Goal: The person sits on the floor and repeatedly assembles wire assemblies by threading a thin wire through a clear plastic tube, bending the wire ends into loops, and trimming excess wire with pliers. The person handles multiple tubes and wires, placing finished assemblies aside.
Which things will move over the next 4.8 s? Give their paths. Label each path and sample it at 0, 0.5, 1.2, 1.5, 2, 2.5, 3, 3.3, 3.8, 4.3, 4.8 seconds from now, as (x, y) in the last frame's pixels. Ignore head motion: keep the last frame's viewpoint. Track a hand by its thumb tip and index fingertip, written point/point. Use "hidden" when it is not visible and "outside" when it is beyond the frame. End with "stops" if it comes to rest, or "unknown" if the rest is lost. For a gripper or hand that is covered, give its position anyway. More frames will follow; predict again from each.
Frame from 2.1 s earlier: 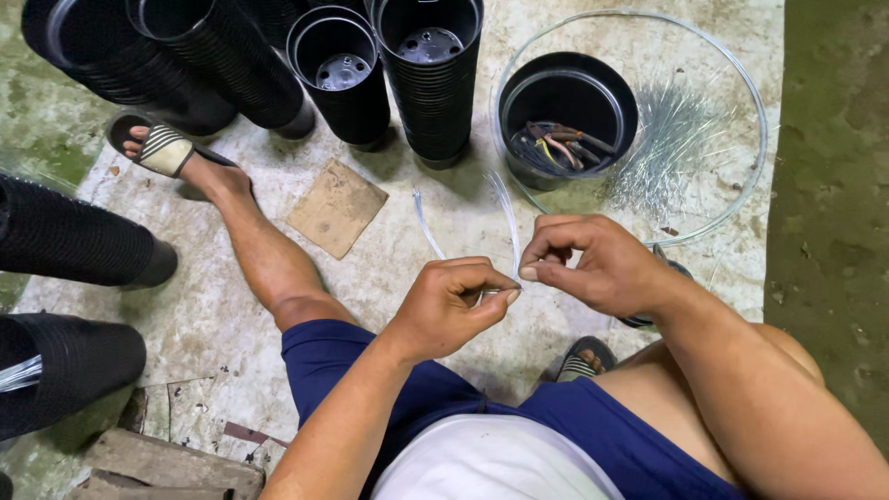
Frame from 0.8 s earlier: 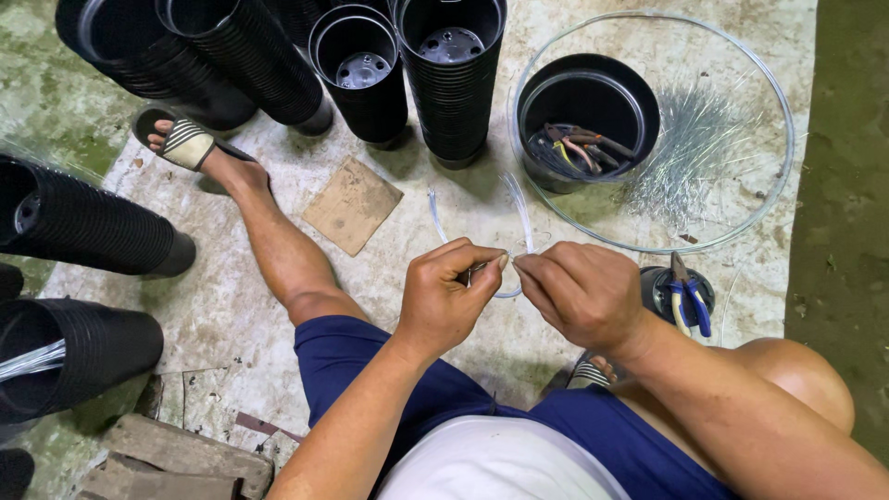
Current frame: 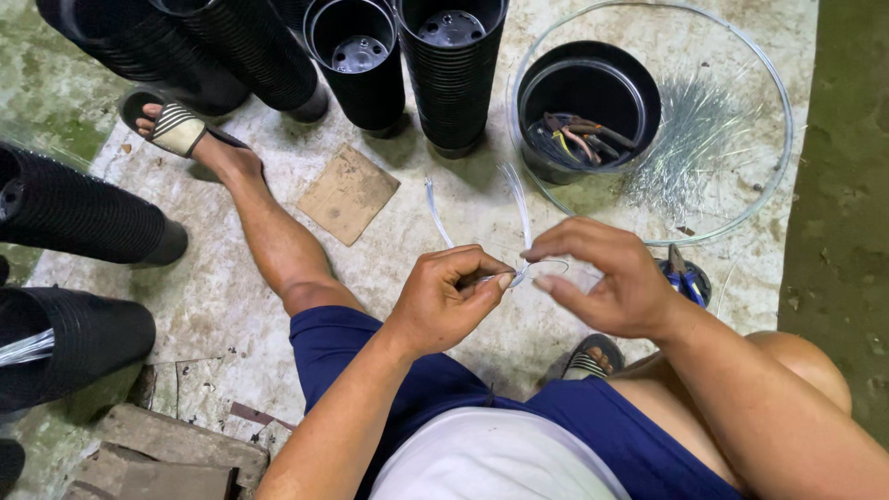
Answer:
thin silver wire hanger strands: (511, 274) (511, 277) (513, 281) (514, 279) (515, 285) (520, 299) (517, 294) (513, 295) (511, 292) (509, 290) (502, 298)
left hand: (507, 283)/(507, 280) (506, 285)/(505, 282) (507, 290)/(506, 291) (509, 283)/(508, 289) (514, 292)/(514, 294) (511, 307)/(510, 304) (510, 303)/(505, 299) (512, 304)/(505, 301) (510, 303)/(508, 296) (506, 303)/(505, 295) (497, 305)/(501, 296)
right hand: (542, 281)/(534, 256) (523, 283)/(524, 268) (532, 300)/(526, 280) (521, 293)/(526, 274) (530, 293)/(530, 282) (531, 296)/(531, 307) (532, 283)/(532, 301) (529, 291)/(531, 302) (525, 290)/(527, 299) (523, 298)/(526, 302) (518, 305)/(528, 300)

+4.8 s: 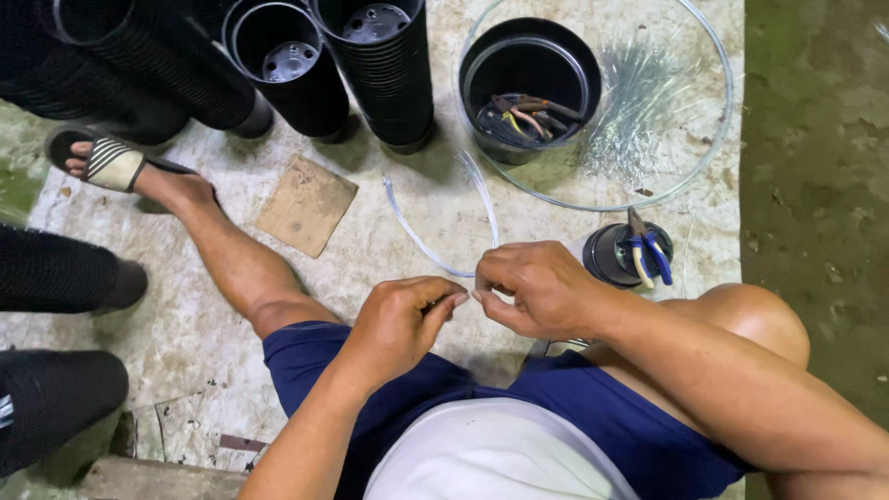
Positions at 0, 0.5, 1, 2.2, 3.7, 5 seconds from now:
thin silver wire hanger strands: (464, 293) (327, 196) (411, 157) (447, 168) (450, 182) (470, 168)
pliers with blue and cream handles: (645, 246) (645, 246) hidden (632, 231) (488, 297) (488, 302)
left hand: (460, 301)/(463, 291) (485, 304)/(458, 245) (475, 270)/(473, 251) (421, 289)/(417, 276) (416, 293)/(412, 286) (415, 291)/(426, 292)
right hand: (481, 298)/(490, 291) (470, 267)/(471, 267) (559, 179)/(570, 166) (623, 250)/(647, 248) (483, 328)/(495, 320) (478, 332)/(469, 311)

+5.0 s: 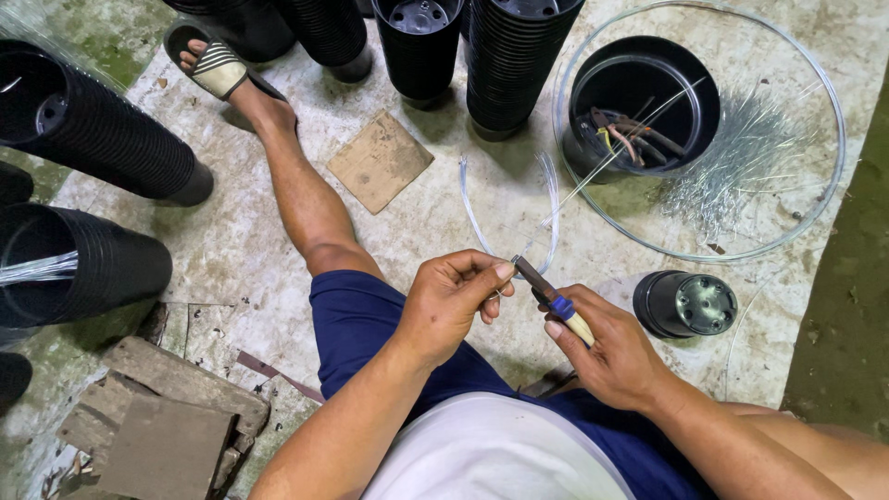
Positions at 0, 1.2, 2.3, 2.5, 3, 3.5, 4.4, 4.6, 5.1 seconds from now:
thin silver wire hanger strands: (600, 167) (622, 164) (645, 152) (630, 153) (617, 148) (619, 157) (647, 144) (656, 145) (644, 141)
left hand: (504, 270)/(511, 275) (507, 278)/(521, 285) (504, 275)/(502, 258) (504, 281)/(505, 262) (506, 278)/(509, 269) (509, 277)/(511, 271) (511, 277)/(521, 278) stops
right hand: (552, 327)/(546, 305) (553, 328)/(547, 313) (552, 320)/(556, 303) (551, 326)/(543, 310) (549, 332)/(543, 309) (553, 335)/(543, 317) (549, 335)/(544, 326) (550, 333)/(541, 312) (552, 331)/(547, 308)

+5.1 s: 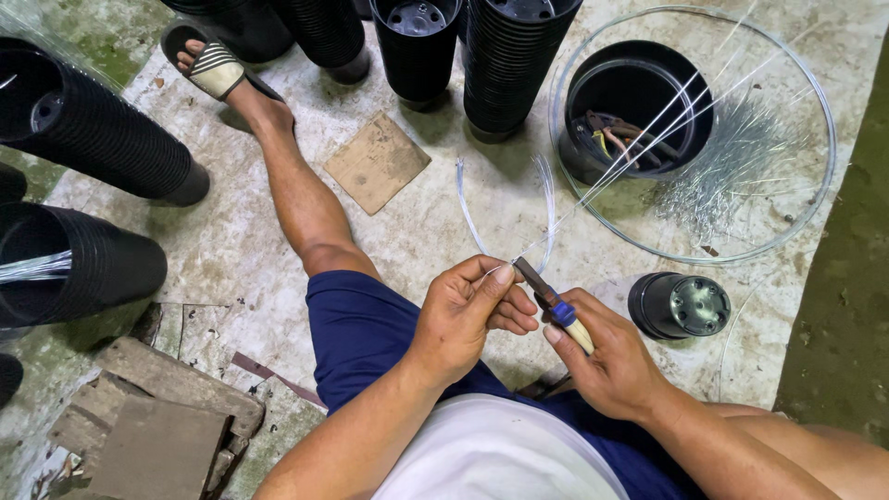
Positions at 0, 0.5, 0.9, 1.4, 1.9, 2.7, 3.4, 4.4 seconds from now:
thin silver wire hanger strands: (642, 146) (650, 161) (635, 183) (674, 176) (584, 151) (590, 155) (572, 156) (645, 169)
pliers with blue and cream handles: (557, 307) (557, 308) (558, 309) (558, 310) (559, 311) (557, 321) (550, 313) (551, 335)
left hand: (501, 271)/(519, 281) (504, 274)/(523, 289) (503, 275)/(525, 290) (497, 276)/(522, 293) (515, 292)/(528, 297) (501, 302)/(514, 314) (501, 297)/(500, 288) (497, 296)/(510, 272)
right hand: (550, 333)/(546, 311) (550, 334)/(544, 302) (552, 335)/(544, 309) (549, 335)/(544, 303) (554, 334)/(551, 301) (554, 346)/(545, 324) (555, 340)/(552, 315) (577, 346)/(554, 367)

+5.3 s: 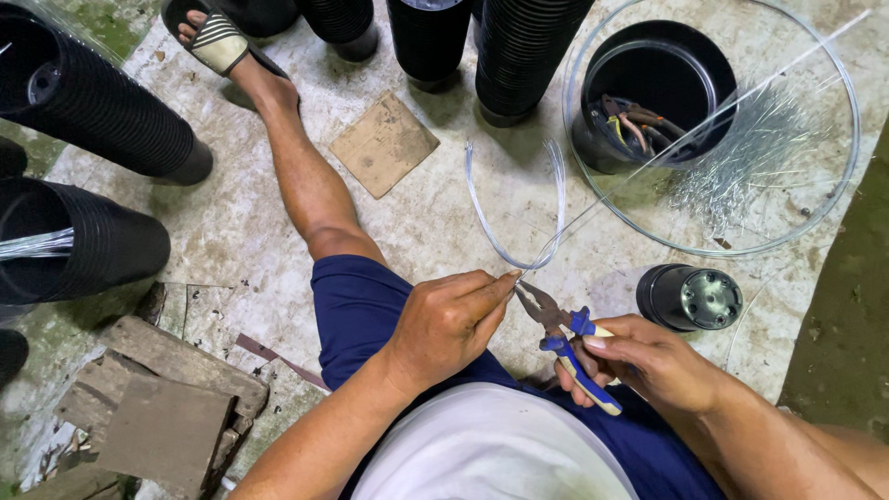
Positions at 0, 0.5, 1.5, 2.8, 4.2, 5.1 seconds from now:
thin silver wire hanger strands: (660, 156) (626, 143) (592, 258) (655, 170) (626, 252) (663, 300)
pliers with blue and cream handles: (567, 337) (591, 310) (646, 248) (578, 326) (716, 273) (802, 288)
left hand: (503, 300)/(518, 274) (522, 271)/(528, 258) (552, 296)/(561, 288) (520, 275)/(536, 260) (533, 285)/(537, 287) (531, 308)/(533, 298)
right hand: (591, 342)/(571, 370) (610, 319)/(583, 338) (588, 269)/(596, 262) (589, 334)/(575, 366) (701, 290)/(727, 291) (550, 310)/(551, 304)

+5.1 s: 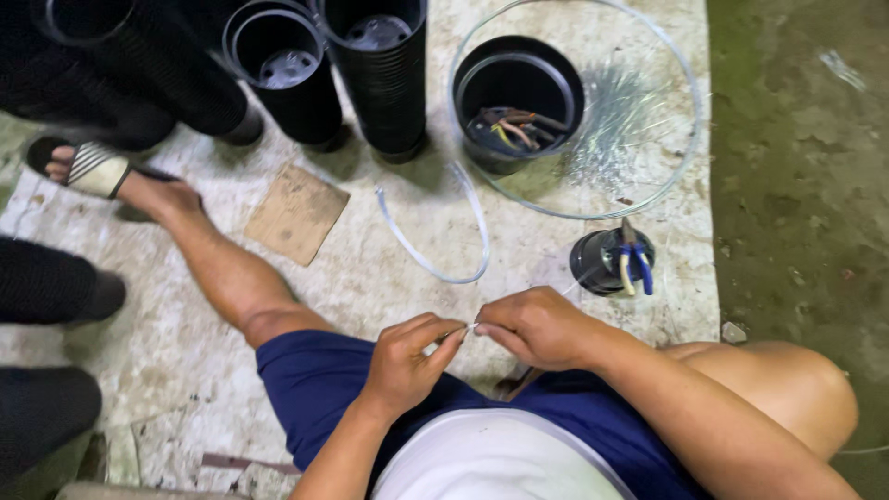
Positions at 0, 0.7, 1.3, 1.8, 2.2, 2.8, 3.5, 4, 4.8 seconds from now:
thin silver wire hanger strands: (569, 289) (613, 368) (615, 370) (550, 327) (447, 168) (703, 145) hidden hidden hidden
left hand: (461, 339)/(460, 328) (458, 355)/(452, 352) (418, 359)/(419, 353) (361, 358)/(368, 356) (382, 314)/(396, 315) (500, 315)/(511, 296) (123, 153)/(21, 150) (149, 151)/(19, 139) (460, 359)/(457, 329)
right hand: (478, 334)/(478, 328) (485, 349)/(481, 346) (505, 335)/(492, 333) (618, 324)/(603, 330) (591, 305)/(577, 287) (618, 242)/(605, 246) (639, 201)/(652, 190) (678, 216)/(679, 196) (609, 183)/(616, 159)

